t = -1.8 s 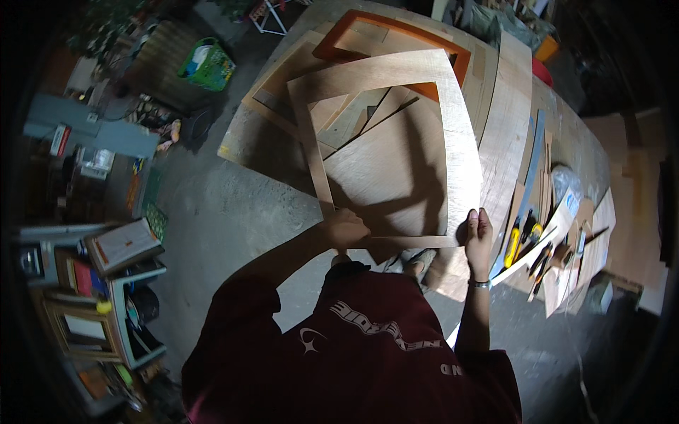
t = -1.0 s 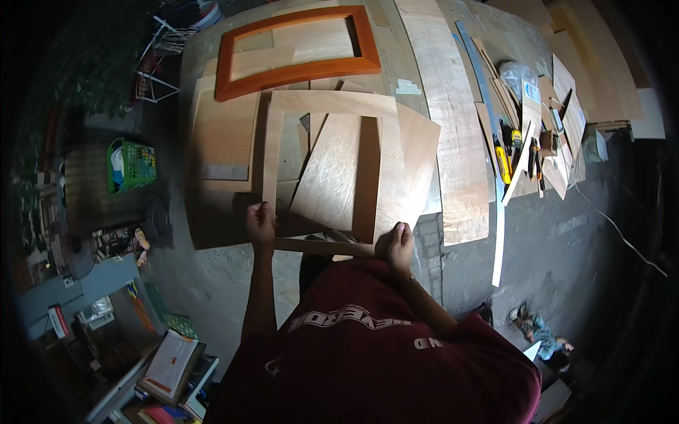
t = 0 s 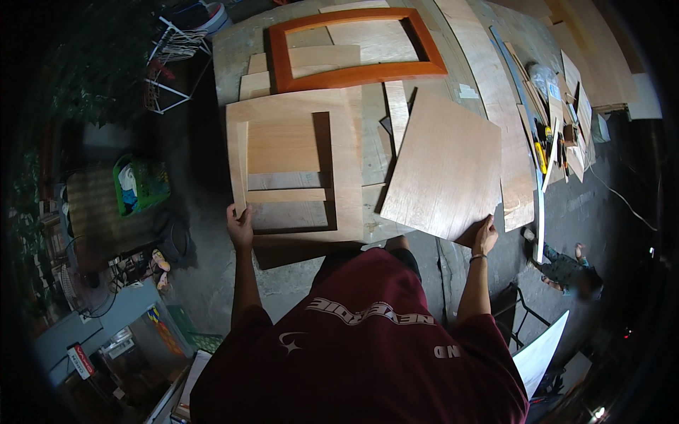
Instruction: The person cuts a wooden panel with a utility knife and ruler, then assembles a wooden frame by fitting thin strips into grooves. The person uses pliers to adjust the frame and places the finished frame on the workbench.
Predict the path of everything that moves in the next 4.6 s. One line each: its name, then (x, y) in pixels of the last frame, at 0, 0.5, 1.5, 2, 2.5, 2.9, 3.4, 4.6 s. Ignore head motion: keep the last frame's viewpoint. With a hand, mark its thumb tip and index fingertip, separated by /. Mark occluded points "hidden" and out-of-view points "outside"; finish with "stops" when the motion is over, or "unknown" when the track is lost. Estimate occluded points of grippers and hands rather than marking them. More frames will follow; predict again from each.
light plywood frame: (294, 170) (298, 173) (313, 205) (310, 179) (310, 174) (310, 172) (317, 184) (317, 183)
light plywood frame: (292, 146) (292, 146) (292, 146) (303, 172) (309, 171) (309, 169) (314, 182) (314, 182)
left hand: (249, 206)/(241, 204) (253, 205)/(244, 199) (273, 239)/(262, 238) (271, 220)/(256, 213) (283, 254)/(263, 236) (280, 250)/(266, 240) (278, 260)/(270, 252) (278, 260)/(273, 256)
right hand: (490, 213)/(483, 226) (380, 213)/(386, 200) (383, 225)/(391, 226) (380, 209)/(388, 200) (380, 240)/(390, 221) (389, 238)/(390, 219) (392, 248)/(393, 231) (396, 244)/(395, 230)

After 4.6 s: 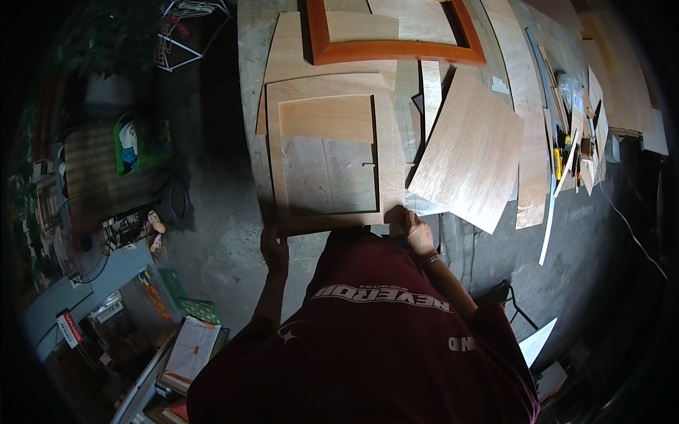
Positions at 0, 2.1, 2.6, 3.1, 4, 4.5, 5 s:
right hand: (406, 224)/(406, 210) (408, 237)/(410, 236) (399, 254)/(400, 252) (397, 252)/(398, 253) (410, 234)/(414, 233) (405, 234)/(409, 234) (399, 247)/(401, 250)

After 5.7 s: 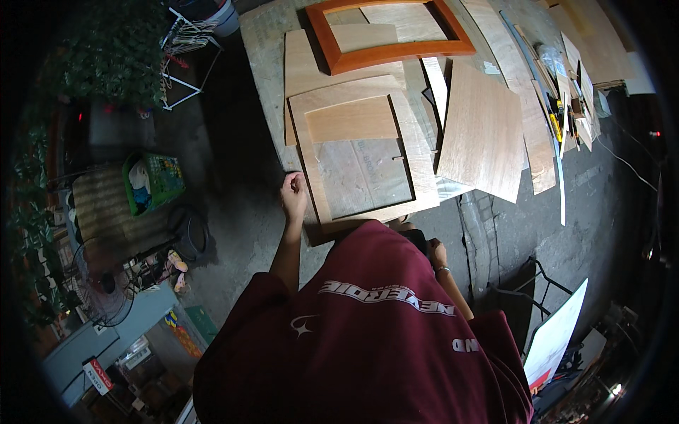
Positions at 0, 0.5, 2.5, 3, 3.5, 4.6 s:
right hand: (425, 240)/(427, 242) (426, 234)/(428, 235) (446, 219)/(448, 221) (430, 218)/(431, 218) (428, 228)/(429, 228) (427, 231)/(428, 232)

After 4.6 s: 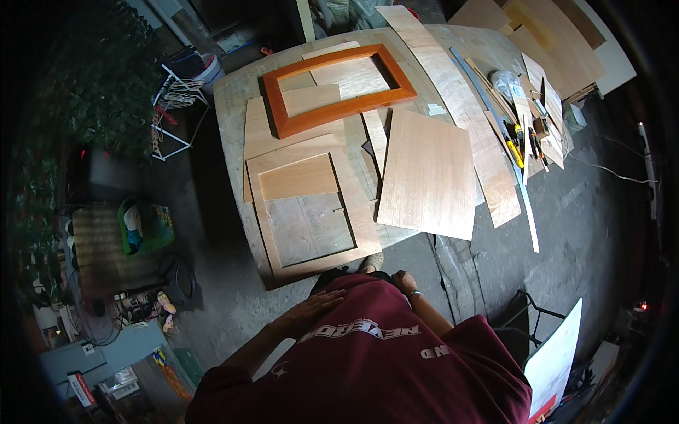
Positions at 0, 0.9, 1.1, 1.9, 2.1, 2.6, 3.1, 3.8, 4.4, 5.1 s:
light plywood frame: (311, 207) (311, 207) (311, 207) (308, 209) (307, 208) (308, 206) (299, 181) (302, 178) (300, 174) (302, 208)
light plywood frame: hidden hidden hidden (310, 206) (310, 205) (314, 204) (307, 177) (296, 175) (294, 171) (303, 206)
left hand: (326, 321)/(342, 300) (322, 344)/(344, 296) (325, 346)/(344, 296) (286, 280)/(269, 268) (289, 277)/(274, 269) (284, 279)/(284, 272) (307, 249)/(310, 241) (330, 238)/(345, 240) (304, 245)/(314, 243) (255, 261)/(254, 258)
right hand: (392, 277)/(393, 278) (392, 273)/(393, 274) (391, 276)/(394, 274) (379, 253)/(383, 239) (378, 250)/(383, 237) (394, 240)/(392, 233) (344, 297)/(355, 285) (230, 326)/(235, 315) (278, 322)/(280, 317) (361, 262)/(361, 254)

